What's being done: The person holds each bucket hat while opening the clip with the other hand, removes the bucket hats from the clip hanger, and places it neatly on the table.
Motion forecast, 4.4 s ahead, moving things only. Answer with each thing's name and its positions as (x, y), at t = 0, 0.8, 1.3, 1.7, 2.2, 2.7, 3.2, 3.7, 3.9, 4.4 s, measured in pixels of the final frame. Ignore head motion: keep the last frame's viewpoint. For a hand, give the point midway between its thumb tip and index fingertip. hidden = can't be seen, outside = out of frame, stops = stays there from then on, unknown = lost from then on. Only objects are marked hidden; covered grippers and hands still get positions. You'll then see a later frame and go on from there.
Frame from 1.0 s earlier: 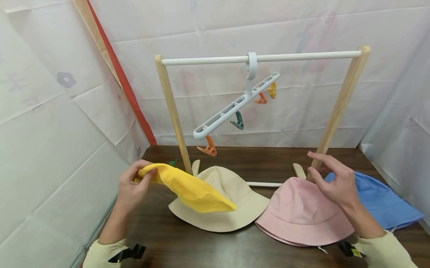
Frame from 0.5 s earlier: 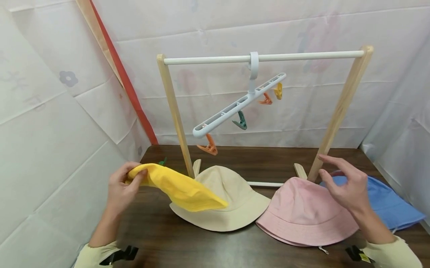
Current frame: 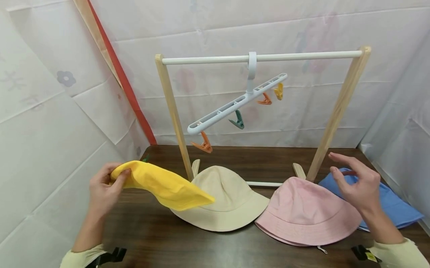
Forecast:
yellow bucket hat: (165, 186) (158, 190) (162, 196) (168, 199) (171, 199) (172, 200) (172, 201) (171, 202) (172, 202) (173, 205)
left hand: (120, 172) (119, 175) (126, 184) (135, 186) (141, 183) (146, 183) (146, 184) (147, 183) (147, 182) (149, 186)

